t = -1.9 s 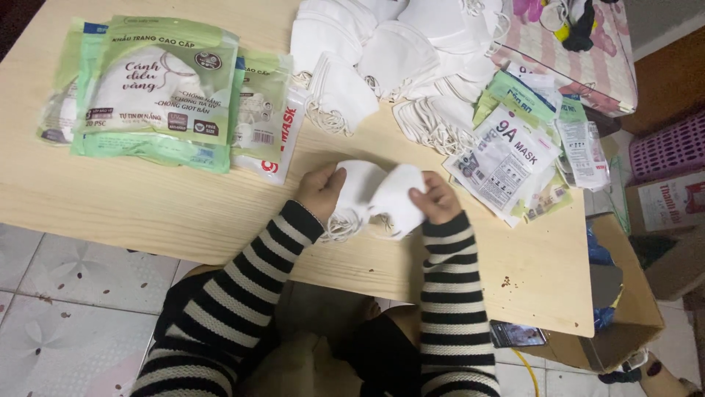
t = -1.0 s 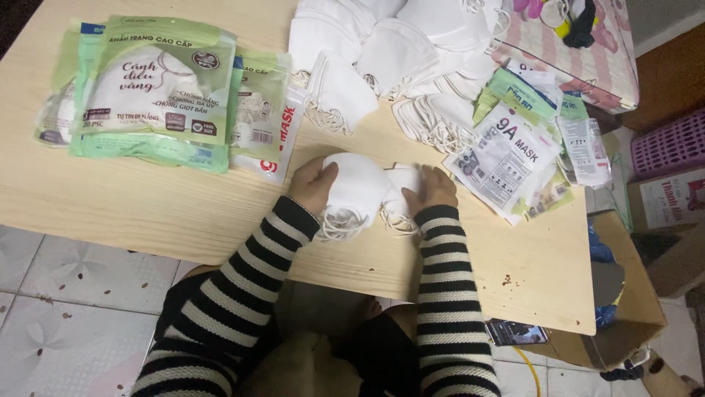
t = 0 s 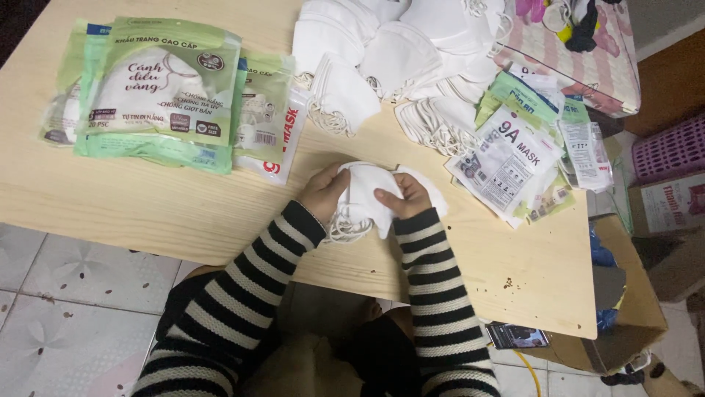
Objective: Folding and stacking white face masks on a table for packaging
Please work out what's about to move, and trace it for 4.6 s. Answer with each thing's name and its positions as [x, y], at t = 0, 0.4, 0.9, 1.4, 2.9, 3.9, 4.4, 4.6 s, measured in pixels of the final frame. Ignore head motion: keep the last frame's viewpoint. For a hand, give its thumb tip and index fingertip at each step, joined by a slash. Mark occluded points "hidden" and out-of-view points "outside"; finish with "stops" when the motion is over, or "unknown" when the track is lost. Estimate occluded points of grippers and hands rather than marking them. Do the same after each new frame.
white face mask: hidden hidden [402, 192] [385, 194] hidden hidden hidden hidden
left hand: [349, 166]/[356, 170] [352, 170]/[351, 169] [341, 166]/[344, 157] [343, 165]/[347, 156] [344, 171]/[341, 159] [347, 182]/[347, 151] [329, 186]/[349, 181] [331, 184]/[346, 177]
right hand: [375, 188]/[386, 178] [394, 175]/[400, 171] [401, 196]/[413, 182] [383, 191]/[392, 175] [444, 184]/[451, 178] [412, 190]/[433, 178] [422, 189]/[424, 184] [441, 181]/[436, 177]

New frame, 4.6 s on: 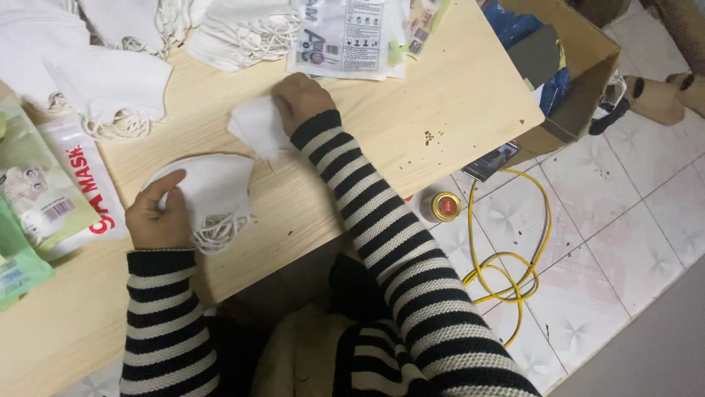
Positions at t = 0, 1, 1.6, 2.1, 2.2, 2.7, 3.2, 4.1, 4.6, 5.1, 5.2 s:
stack of white face masks: [211, 194] [216, 193] [217, 189] [103, 184] [100, 189] [146, 183] [187, 186] [169, 188] [206, 194] [186, 192] [186, 192]
small pile of white face masks: hidden hidden hidden [207, 216] [213, 197] [261, 137] [253, 139] [243, 142] stops
white face mask: [260, 127] [219, 182] hidden hidden hidden hidden hidden hidden hidden hidden hidden
white face mask: hidden hidden hidden hidden hidden hidden hidden [240, 121] [216, 191] hidden hidden
left hand: [173, 192]/[180, 174] [169, 172]/[181, 169] [153, 179]/[170, 172] [56, 202]/[71, 163] [52, 206]/[71, 163] [93, 191]/[110, 157] [150, 187]/[151, 166] [133, 178]/[136, 169] [168, 176]/[175, 164] [157, 183]/[151, 170] [158, 183]/[152, 170]
right hand: [281, 95]/[275, 95] [229, 146]/[226, 138] [226, 145]/[224, 139] [183, 204]/[183, 196] [184, 244]/[168, 215] [235, 153]/[239, 139] [265, 133]/[274, 100] [258, 91]/[261, 89] [219, 155]/[219, 149] [261, 138]/[269, 96] [264, 136]/[271, 96]

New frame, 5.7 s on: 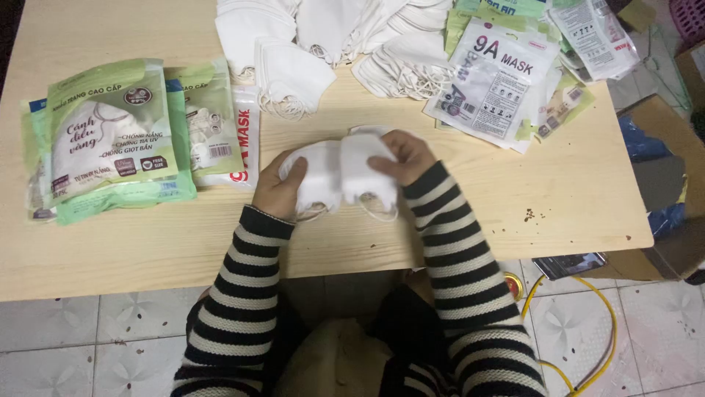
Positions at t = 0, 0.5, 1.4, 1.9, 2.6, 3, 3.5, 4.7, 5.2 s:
stack of white face masks: [315, 175] [327, 185] [319, 179] [309, 174] [330, 184] [325, 180] [316, 177] [327, 184] [325, 183]
white face mask: [367, 170] [331, 185] hidden hidden hidden hidden hidden hidden hidden
white face mask: hidden hidden [381, 147] [387, 148] [335, 185] hidden hidden hidden hidden
white face mask: hidden hidden hidden hidden hidden [381, 145] [386, 144] [329, 184] hidden
left hand: [307, 158]/[313, 149] [325, 167]/[321, 154] [310, 161]/[308, 151] [298, 159]/[298, 146] [316, 163]/[313, 149] [312, 160]/[310, 149] [302, 158]/[303, 147] [317, 163]/[314, 152] [312, 160]/[310, 149]
right hand: [366, 161]/[373, 148] [344, 163]/[353, 148] [391, 155]/[409, 127] [413, 124]/[414, 122] [375, 142]/[378, 135] [386, 156]/[404, 127] [390, 143]/[405, 133] [389, 153]/[407, 125] [394, 152]/[401, 132]

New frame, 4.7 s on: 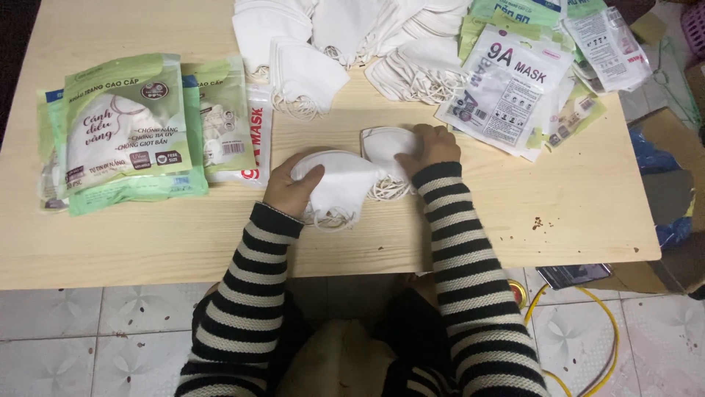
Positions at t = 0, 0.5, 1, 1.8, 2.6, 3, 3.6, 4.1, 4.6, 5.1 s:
stack of white face masks: [336, 185] [334, 184] [327, 178] [336, 187] [334, 174] [332, 178] [321, 172] [339, 183] [329, 183] [338, 179]
white face mask: hidden [390, 148] [394, 145] [337, 187] hidden hidden hidden hidden hidden hidden
white face mask: hidden hidden hidden hidden hidden [387, 148] [385, 143] [337, 179] hidden hidden
white face mask: hidden hidden hidden hidden hidden hidden hidden hidden [385, 143] [399, 147]
left hand: [327, 164]/[324, 153] [322, 161]/[321, 149] [316, 157]/[316, 147] [337, 167]/[324, 142] [322, 175]/[323, 158] [321, 173]/[322, 155] [307, 151]/[312, 149] [325, 162]/[326, 161] [315, 164]/[315, 162] [316, 159]/[320, 152]
right hand: [398, 157]/[417, 129] [402, 155]/[410, 136] [407, 136]/[415, 123] [337, 181]/[351, 145] [395, 163]/[421, 128] [411, 155]/[419, 140] [406, 133]/[418, 130] [367, 150]/[376, 144] [395, 157]/[414, 134] [419, 129]/[428, 125]

